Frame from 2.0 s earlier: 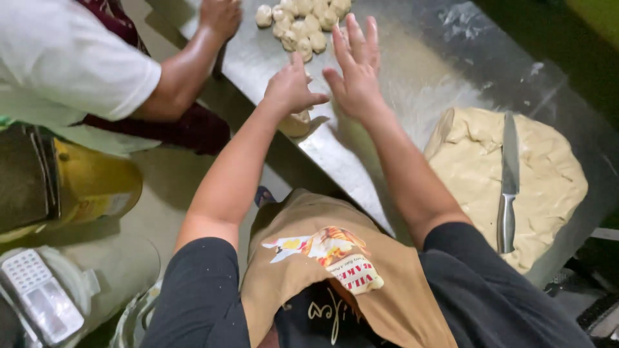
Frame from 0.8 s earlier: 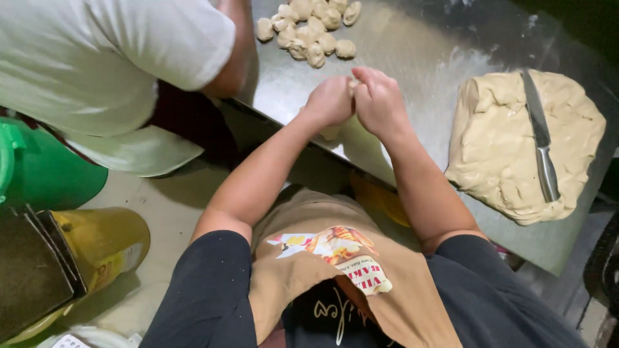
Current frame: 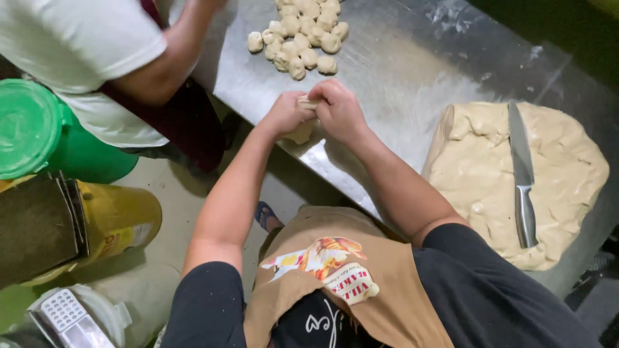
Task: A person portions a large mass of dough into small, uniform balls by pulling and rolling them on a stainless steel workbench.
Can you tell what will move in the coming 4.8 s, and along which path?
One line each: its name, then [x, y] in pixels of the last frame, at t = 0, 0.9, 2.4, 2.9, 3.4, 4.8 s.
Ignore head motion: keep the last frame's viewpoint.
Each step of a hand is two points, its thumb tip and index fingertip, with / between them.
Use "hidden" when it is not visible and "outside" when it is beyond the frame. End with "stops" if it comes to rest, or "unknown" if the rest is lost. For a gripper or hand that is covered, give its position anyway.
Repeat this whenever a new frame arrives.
strip of dough: [303, 120] [309, 116] [279, 124] [284, 120] [301, 109] [310, 116]
left hand: [318, 114]/[316, 98] [323, 120]/[328, 114] [302, 101]/[303, 62] [312, 101]/[309, 102] [313, 102]/[301, 72] [324, 94]/[316, 93]
right hand: [314, 94]/[309, 87] [326, 96]/[321, 94] [292, 92]/[293, 95] [285, 107]/[303, 128] [308, 96]/[297, 88] [306, 127]/[314, 136]

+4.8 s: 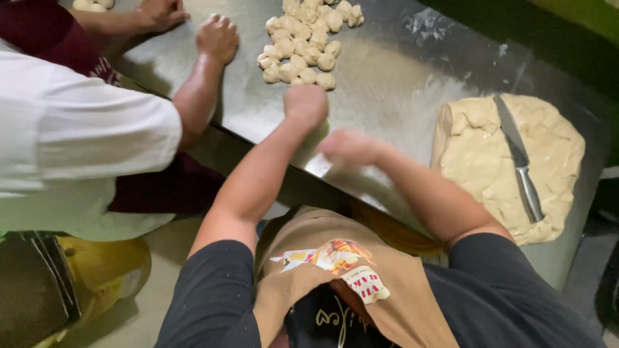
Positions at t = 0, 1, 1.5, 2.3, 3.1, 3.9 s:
steel kitchen knife: [519, 159] [519, 159] [519, 159] [519, 159] [519, 152] [536, 247]
strip of dough: [313, 126] [303, 126] [307, 161] [296, 178] hidden hidden
left hand: [326, 103]/[316, 103] [314, 104]/[302, 109] [308, 158]/[308, 152] [294, 164]/[295, 179] [455, 205]/[460, 173] [444, 149]/[423, 110]
right hand: [324, 136]/[330, 144] [311, 167]/[316, 168] [316, 149]/[312, 140] [404, 118]/[411, 100] [517, 161]/[525, 172] [538, 271]/[545, 269]

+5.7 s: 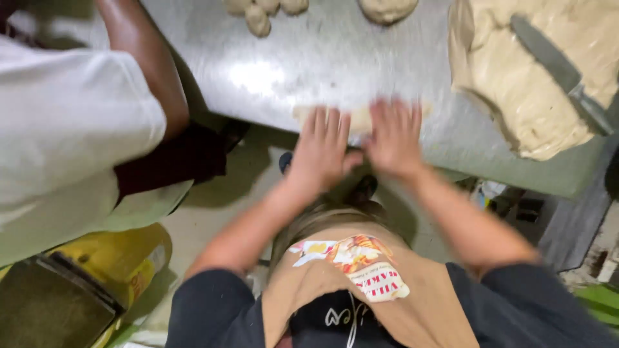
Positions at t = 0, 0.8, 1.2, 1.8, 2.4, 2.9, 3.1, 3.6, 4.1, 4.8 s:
rolled log of dough: [360, 119] [342, 117] [340, 122] [309, 106] [301, 104] [337, 77] [326, 84] [290, 111] [286, 113] [321, 89]
left hand: [367, 159]/[347, 116] [396, 139]/[396, 99] [394, 87]/[384, 99] [327, 61]/[299, 61] [350, 63]/[336, 58] [356, 94]/[314, 34] [349, 79]/[336, 61] [322, 90]/[283, 70] [330, 79]/[325, 80] [337, 89]/[315, 64]
right hand: [362, 138]/[371, 105] [410, 132]/[408, 116] [413, 88]/[407, 72] [351, 120]/[352, 91] [337, 47]/[340, 49] [347, 55]/[333, 31] [348, 59]/[335, 46] [326, 148]/[334, 121] [324, 64]/[324, 77] [329, 73]/[319, 70]

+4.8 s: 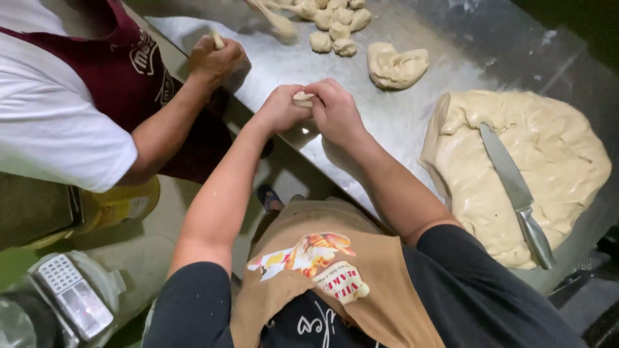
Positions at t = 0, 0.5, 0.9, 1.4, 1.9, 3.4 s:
rolled log of dough: [303, 101] [283, 101] [296, 99] [259, 94] [281, 102] [267, 111]
left hand: [316, 108]/[310, 84] [299, 86]/[280, 79] [304, 113]/[305, 104] [283, 92]/[273, 87] [291, 114]/[290, 105] [274, 108]/[264, 63]
right hand: [310, 89]/[304, 84] [268, 141]/[268, 129] [303, 104]/[297, 94] [240, 146]/[253, 136] [285, 89]/[274, 87] [272, 79]/[275, 92]

